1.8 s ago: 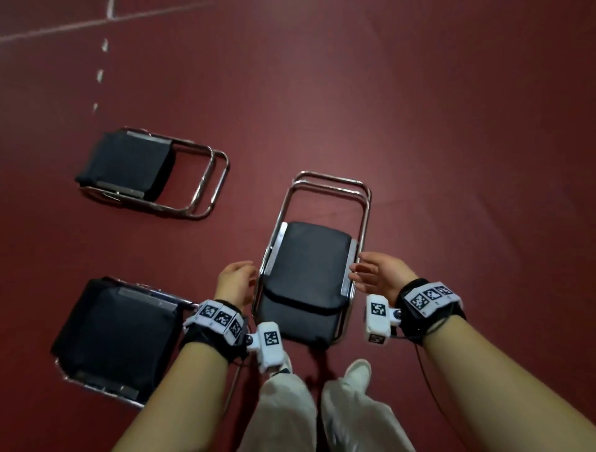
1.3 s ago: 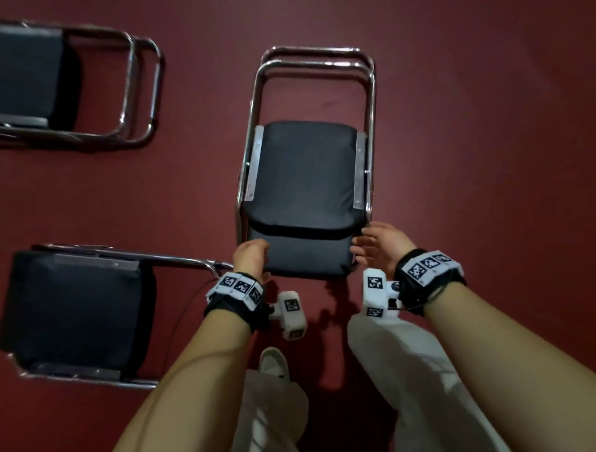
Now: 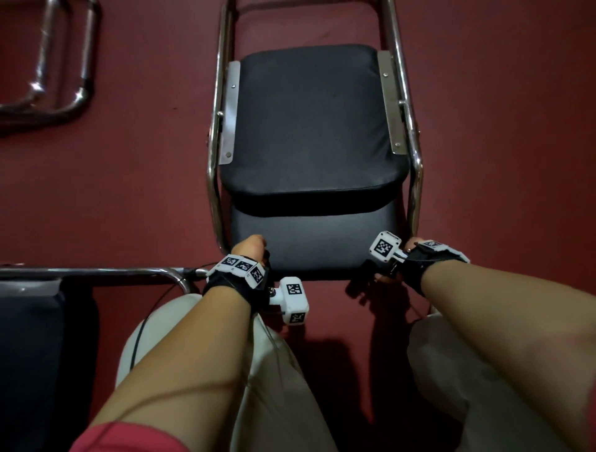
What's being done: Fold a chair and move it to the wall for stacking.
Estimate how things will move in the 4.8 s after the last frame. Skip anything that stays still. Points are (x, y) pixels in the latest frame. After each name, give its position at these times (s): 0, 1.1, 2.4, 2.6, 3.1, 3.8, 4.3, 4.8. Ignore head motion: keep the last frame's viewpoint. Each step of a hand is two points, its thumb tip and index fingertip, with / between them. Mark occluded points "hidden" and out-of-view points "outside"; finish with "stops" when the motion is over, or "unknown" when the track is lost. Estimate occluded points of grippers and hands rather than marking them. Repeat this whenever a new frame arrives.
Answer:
black padded folding chair with chrome frame: (313, 126) (309, 112) (269, 88) (266, 81) (280, 21) hidden hidden hidden
left hand: (264, 245)/(264, 250) (265, 267)/(283, 268) (240, 222)/(253, 208) (225, 215)/(242, 205) (215, 205)/(245, 188) unknown
right hand: (377, 260)/(400, 266) (403, 226)/(406, 233) (360, 170)/(372, 175) (365, 162)/(373, 164) (452, 128)/(472, 130) unknown

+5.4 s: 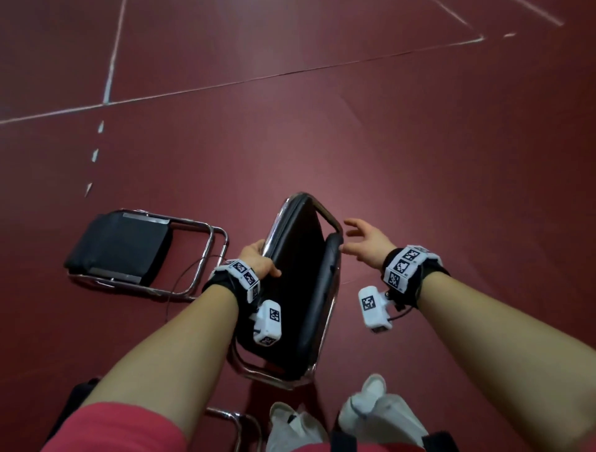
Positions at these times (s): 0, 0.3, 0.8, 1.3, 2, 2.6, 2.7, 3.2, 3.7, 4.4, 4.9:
black padded folding chair with chrome frame: (296, 289) (291, 264) (316, 219) (315, 206) (308, 203) (304, 203) (306, 203) (361, 188) (530, 144) outside outside
left hand: (279, 275)/(276, 250) (273, 251)/(280, 225) (295, 200)/(300, 181) (266, 167)/(260, 171) (244, 170)/(239, 179) (245, 177)/(233, 191) (246, 180)/(235, 190) (305, 157)/(292, 160) (482, 93)/(462, 94) outside outside
right hand: (341, 249)/(343, 223) (317, 226)/(302, 193) (331, 190)/(322, 169) (338, 177)/(337, 160) (348, 174)/(359, 165) (356, 174)/(369, 167) (359, 174)/(370, 171) (416, 167)/(420, 169) outside outside outside

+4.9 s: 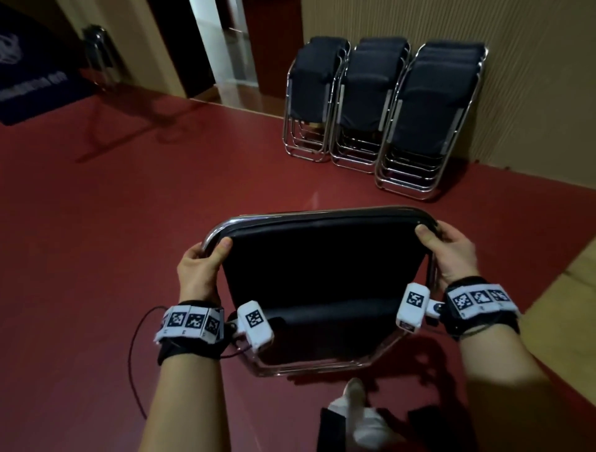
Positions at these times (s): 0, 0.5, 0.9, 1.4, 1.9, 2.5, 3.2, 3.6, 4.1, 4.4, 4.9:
black padded folding chair with chrome frame: (324, 291) (321, 182) (322, 131) (339, 93) (339, 80) (350, 83) (358, 91) stops
left hand: (227, 239)/(212, 241) (260, 137)/(247, 145) (279, 86)/(272, 91) (303, 61)/(296, 67) (313, 49)/(308, 53) (332, 50)/(325, 61) (338, 65)/(334, 70) (343, 62)/(339, 65) (347, 60)/(344, 63) (345, 60)/(341, 66) (347, 61)/(344, 68)
right hand: (414, 228)/(422, 221) (380, 127)/(387, 124) (372, 91)/(381, 90) (379, 57)/(384, 54) (375, 50)/(380, 49) (382, 59)/(387, 58) (385, 66)/(392, 67) (386, 64)/(390, 63) (391, 61)/(395, 66) (389, 61)/(398, 68) (387, 61)/(392, 73)

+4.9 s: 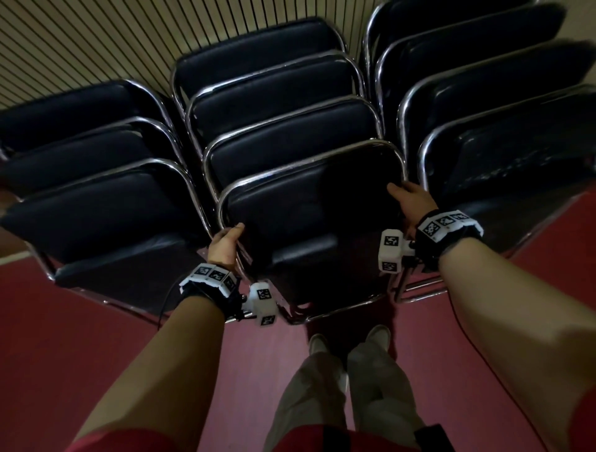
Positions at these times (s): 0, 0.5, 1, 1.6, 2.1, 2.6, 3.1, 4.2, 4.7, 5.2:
left hand: (247, 222)/(239, 228) (257, 226)/(247, 219) (340, 196)/(332, 185) outside unknown
right hand: (387, 180)/(392, 183) (389, 186)/(400, 181) (518, 211)/(516, 200) outside unknown

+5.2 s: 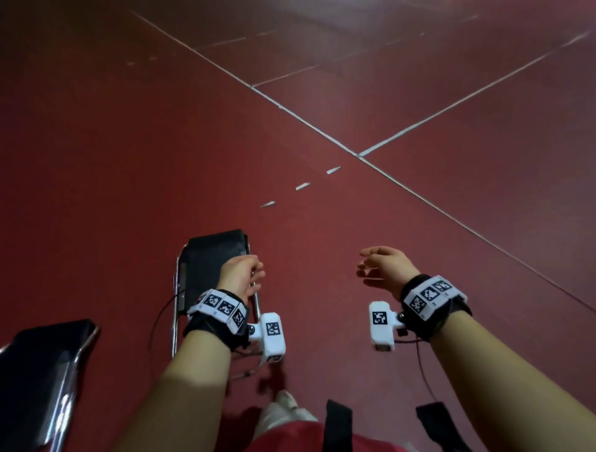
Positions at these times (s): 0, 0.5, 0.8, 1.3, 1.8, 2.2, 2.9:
left hand: (257, 261)/(260, 256) (240, 174)/(242, 169) (213, 159)/(213, 155) (177, 161)/(178, 160) (199, 165)/(198, 163) (234, 188)/(232, 187) (254, 234)/(253, 232)
right hand: (368, 264)/(359, 255) (306, 154)/(303, 153) (266, 129)/(262, 127) (206, 131)/(201, 131) (196, 143)/(193, 141) (215, 172)/(213, 174) (236, 222)/(234, 224)

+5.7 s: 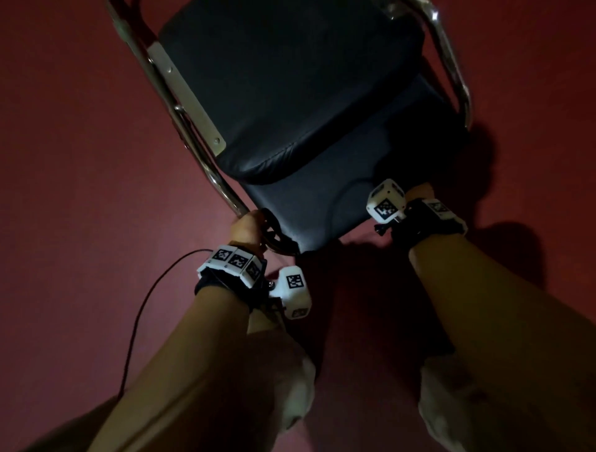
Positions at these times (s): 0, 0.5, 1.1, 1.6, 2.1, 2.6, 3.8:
black padded folding chair with chrome frame: (298, 93) (315, 103) outside hidden hidden hidden hidden
left hand: (269, 222)/(270, 217) (248, 265)/(250, 269) unknown

